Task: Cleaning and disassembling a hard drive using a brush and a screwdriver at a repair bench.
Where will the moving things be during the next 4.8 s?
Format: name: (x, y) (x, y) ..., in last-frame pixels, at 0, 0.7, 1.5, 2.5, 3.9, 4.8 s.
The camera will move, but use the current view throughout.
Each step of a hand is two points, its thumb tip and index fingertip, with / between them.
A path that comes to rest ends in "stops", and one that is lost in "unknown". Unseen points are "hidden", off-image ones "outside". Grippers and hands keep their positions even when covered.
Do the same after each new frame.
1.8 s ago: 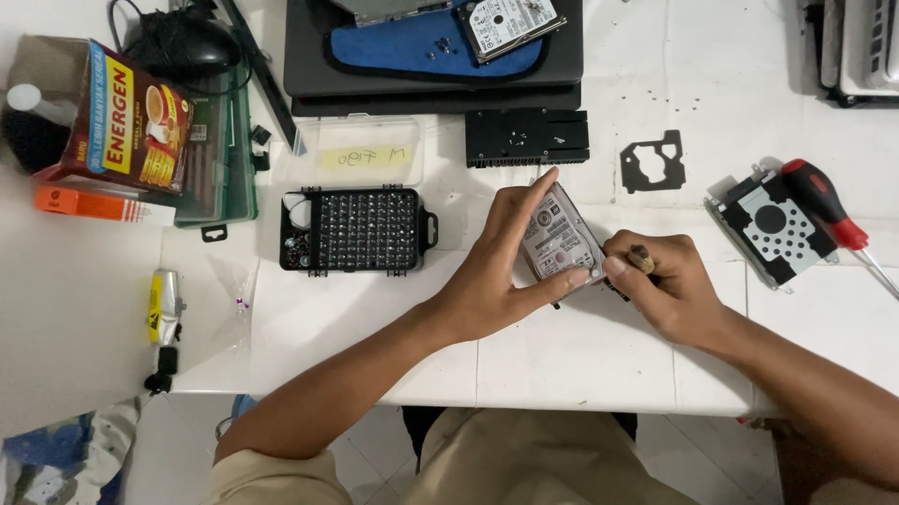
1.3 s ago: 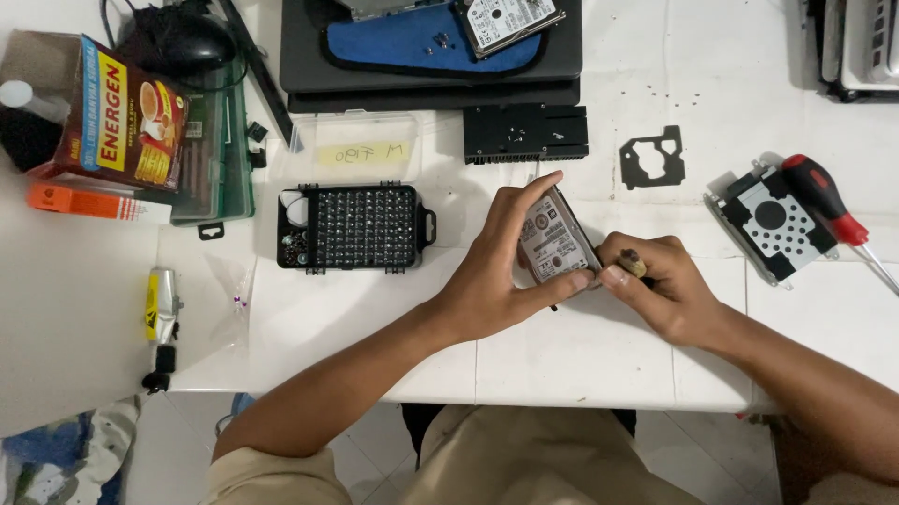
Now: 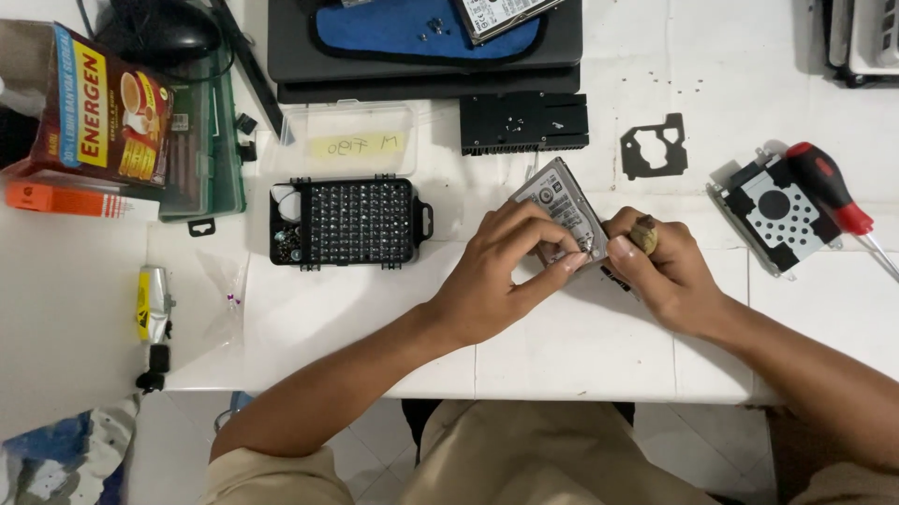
silver laptop hard drive: (559, 216) (565, 214) (564, 215) (572, 210) (585, 188) (556, 254)
wooden-handled paintbrush: (639, 236) (646, 233) (645, 232) (656, 229) (679, 222) (639, 254)
left hand: (575, 261)/(576, 254) (581, 267)/(576, 253) (574, 263)/(571, 257) (591, 280)/(593, 220) (593, 288)/(613, 238) (577, 270)/(574, 218)
right hand: (612, 241)/(602, 267) (620, 235)/(609, 262) (616, 235)/(606, 263) (629, 232)/(615, 258) (652, 224)/(642, 250) (613, 260)/(612, 286)

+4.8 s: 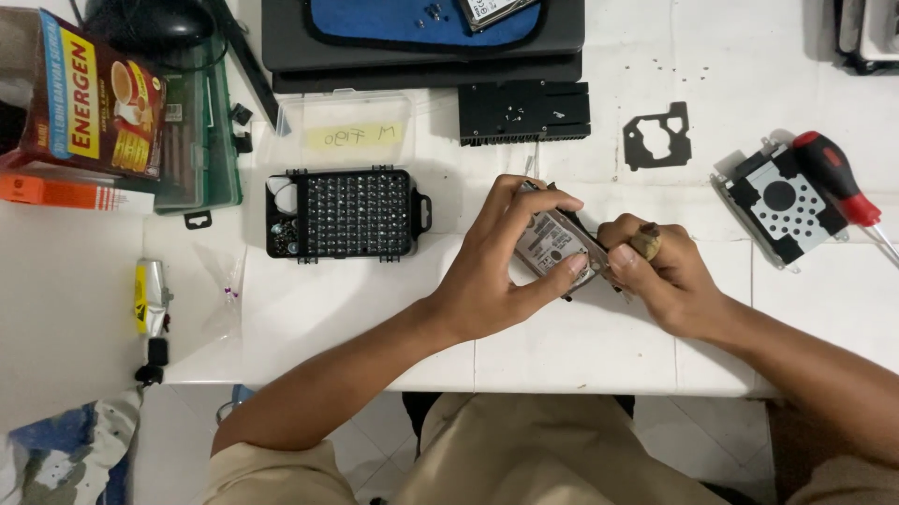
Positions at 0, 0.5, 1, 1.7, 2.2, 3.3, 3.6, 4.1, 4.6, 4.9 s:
silver laptop hard drive: (556, 244) (559, 244) (550, 251) (538, 260) (532, 243) (543, 243) (538, 244) (534, 228) (528, 225) (535, 233)
wooden-handled paintbrush: (642, 244) (645, 234) (639, 249) (620, 259) (668, 212) (660, 234) (647, 238) (594, 289) (622, 282) (617, 291)
left hand: (578, 261)/(575, 207) (574, 256)/(570, 206) (571, 247)/(540, 220) (557, 231)/(535, 255) (536, 202)/(525, 232) (480, 185)/(579, 167) (457, 195)/(577, 175) (488, 177)/(574, 177) (485, 172)/(564, 178) (469, 173)/(578, 182)
right hand: (615, 251)/(613, 277) (621, 241)/(610, 269) (591, 260)/(602, 249) (588, 259)/(586, 257) (659, 211)/(623, 214) (624, 247)/(616, 233) (614, 265)/(599, 257) (589, 293)/(577, 279) (609, 267)/(596, 263) (605, 278)/(594, 265)

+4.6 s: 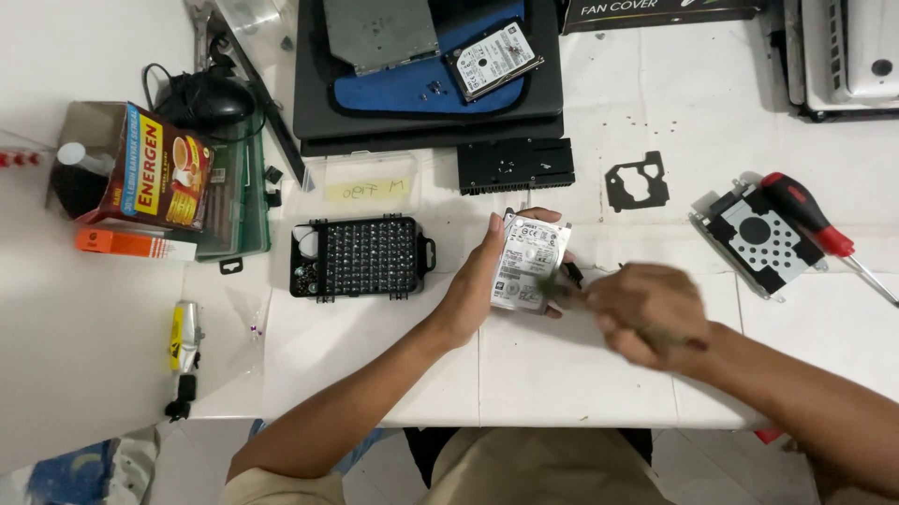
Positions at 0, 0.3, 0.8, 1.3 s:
silver laptop hard drive: (530, 264) (536, 270) (547, 288) (548, 285)
wooden-handled paintbrush: (621, 314) (620, 324) (658, 279) (609, 341)
left hand: (489, 218)/(560, 222) (475, 220)/(573, 225) (487, 243)/(587, 244) (481, 246)/(585, 235)
right hand: (608, 300)/(596, 298) (608, 312)/(597, 301) (625, 294)/(614, 285) (589, 332)/(580, 322)

